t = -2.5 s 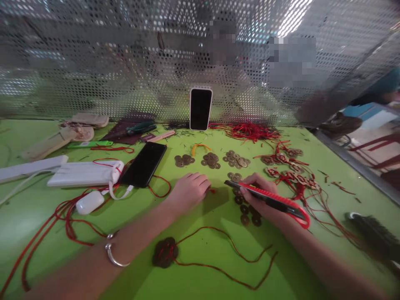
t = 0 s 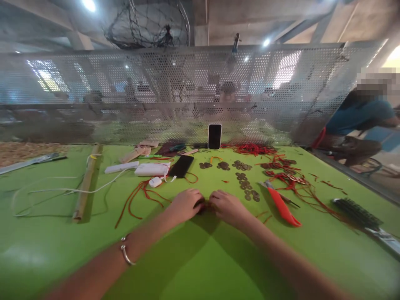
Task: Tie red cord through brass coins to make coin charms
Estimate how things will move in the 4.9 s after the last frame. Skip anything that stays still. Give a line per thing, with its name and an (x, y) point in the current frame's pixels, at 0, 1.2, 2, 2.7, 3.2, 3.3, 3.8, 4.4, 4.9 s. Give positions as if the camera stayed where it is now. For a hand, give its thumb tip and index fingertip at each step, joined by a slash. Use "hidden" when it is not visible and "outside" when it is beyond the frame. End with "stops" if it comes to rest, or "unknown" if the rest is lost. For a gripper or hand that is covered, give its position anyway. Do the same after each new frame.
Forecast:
brass coin charm with red cord: (203, 207) (208, 217) (210, 219) (208, 217) (208, 216) (208, 217) (208, 213) stops
left hand: (202, 205)/(202, 205) (205, 214)/(209, 207) (207, 219)/(212, 212) (201, 211)/(208, 208) (202, 212)/(206, 209) (203, 217)/(207, 209) (206, 216)/(206, 208) (206, 215)/(207, 209) (208, 216)/(212, 211)

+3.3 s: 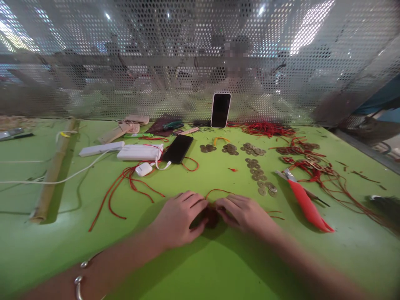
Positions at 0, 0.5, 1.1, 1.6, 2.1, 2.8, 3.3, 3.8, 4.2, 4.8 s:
brass coin charm with red cord: (211, 217) (211, 212) (209, 211) (207, 213) (207, 212) (215, 210) (218, 214) (216, 222) (213, 215) (212, 216)
left hand: (205, 218)/(210, 207) (208, 218)/(209, 206) (208, 215)/(208, 206) (211, 218)/(216, 212) (215, 218)/(217, 204) (215, 215)/(217, 214) (219, 219)/(219, 205) (215, 220)/(222, 218) (218, 217)/(222, 216) (220, 218)/(220, 218)
right hand: (220, 207)/(215, 208) (219, 205)/(215, 205) (222, 205)/(211, 200) (222, 209)/(213, 204) (220, 205)/(218, 205) (218, 204)/(218, 203) (219, 205)/(217, 203) (228, 196)/(222, 194) (227, 195)/(223, 192) (228, 193)/(223, 188)

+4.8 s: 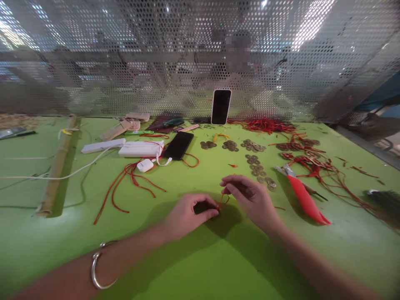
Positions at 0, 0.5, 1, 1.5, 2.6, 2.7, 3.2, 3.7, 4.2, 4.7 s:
brass coin charm with red cord: (211, 209) (211, 207) (207, 206) (213, 212) (203, 213) (205, 220) (204, 216) (200, 210) (202, 208) (200, 204)
left hand: (219, 211)/(219, 211) (217, 208)/(218, 207) (218, 210)/(218, 205) (220, 214)/(220, 212) (207, 204)/(204, 202) (208, 207)/(207, 205) (206, 206)/(203, 202) (202, 202)/(200, 198) (205, 201)/(202, 198) (205, 202)/(204, 200)
right hand: (227, 187)/(222, 182) (222, 203)/(212, 194) (220, 203)/(211, 202) (221, 196)/(217, 196) (223, 205)/(221, 204) (223, 202)/(223, 200) (215, 228)/(210, 221) (208, 233)/(204, 215) (216, 210)/(219, 220) (232, 223)/(235, 227)

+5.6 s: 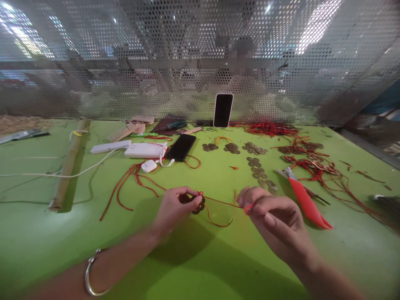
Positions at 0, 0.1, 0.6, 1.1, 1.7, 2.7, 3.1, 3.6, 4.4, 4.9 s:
brass coin charm with red cord: (197, 204) (197, 204) (198, 204) (197, 203) (202, 212) (203, 221) (205, 217) (195, 203) (206, 223) (208, 226)
left hand: (203, 198)/(200, 200) (203, 197)/(200, 200) (203, 198)/(200, 199) (202, 199)/(200, 200) (207, 212)/(208, 214) (212, 225)/(215, 224) (210, 215)/(211, 214) (201, 196)/(200, 195) (215, 222)/(216, 225) (219, 221)/(216, 227)
right hand: (260, 221)/(254, 216) (247, 222)/(245, 215) (209, 220)/(199, 213) (210, 220)/(200, 215) (211, 219)/(206, 200) (291, 164)/(288, 167) (261, 172)/(267, 166) (212, 220)/(213, 228) (215, 210)/(212, 206) (214, 209)/(218, 212)

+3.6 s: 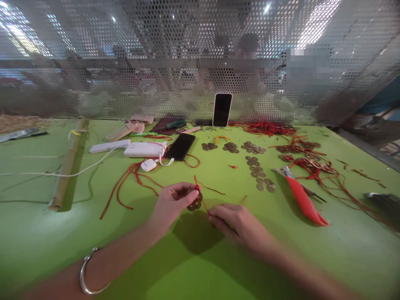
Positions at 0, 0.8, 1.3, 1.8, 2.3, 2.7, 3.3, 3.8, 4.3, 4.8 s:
brass coin charm with red cord: (194, 201) (205, 220) (206, 223) (208, 223) (203, 211) (203, 212) (202, 215) (203, 220) (207, 223) (210, 227)
left hand: (200, 194)/(199, 194) (213, 219)/(214, 222) (218, 218)/(215, 224) (215, 212)/(211, 215) (209, 204)/(207, 204) (206, 202)/(204, 201) (209, 205)/(207, 205) (212, 208)/(209, 209) (214, 212)/(211, 214) (218, 218)/(215, 221)
right hand: (211, 218)/(212, 226) (214, 207)/(211, 204) (213, 206)/(216, 210) (219, 198)/(219, 202) (205, 217)/(210, 216) (207, 212)/(212, 214) (202, 220)/(210, 224) (205, 227)/(208, 223) (214, 203)/(213, 202) (215, 204)/(216, 204)

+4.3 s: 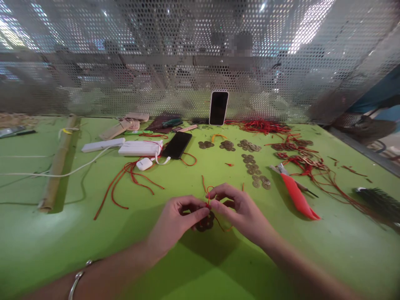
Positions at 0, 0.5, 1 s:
left hand: (211, 210)/(209, 212) (215, 215)/(212, 219) (205, 204)/(204, 204)
right hand: (211, 201)/(210, 200) (212, 202)/(213, 202) (213, 205)/(217, 214)

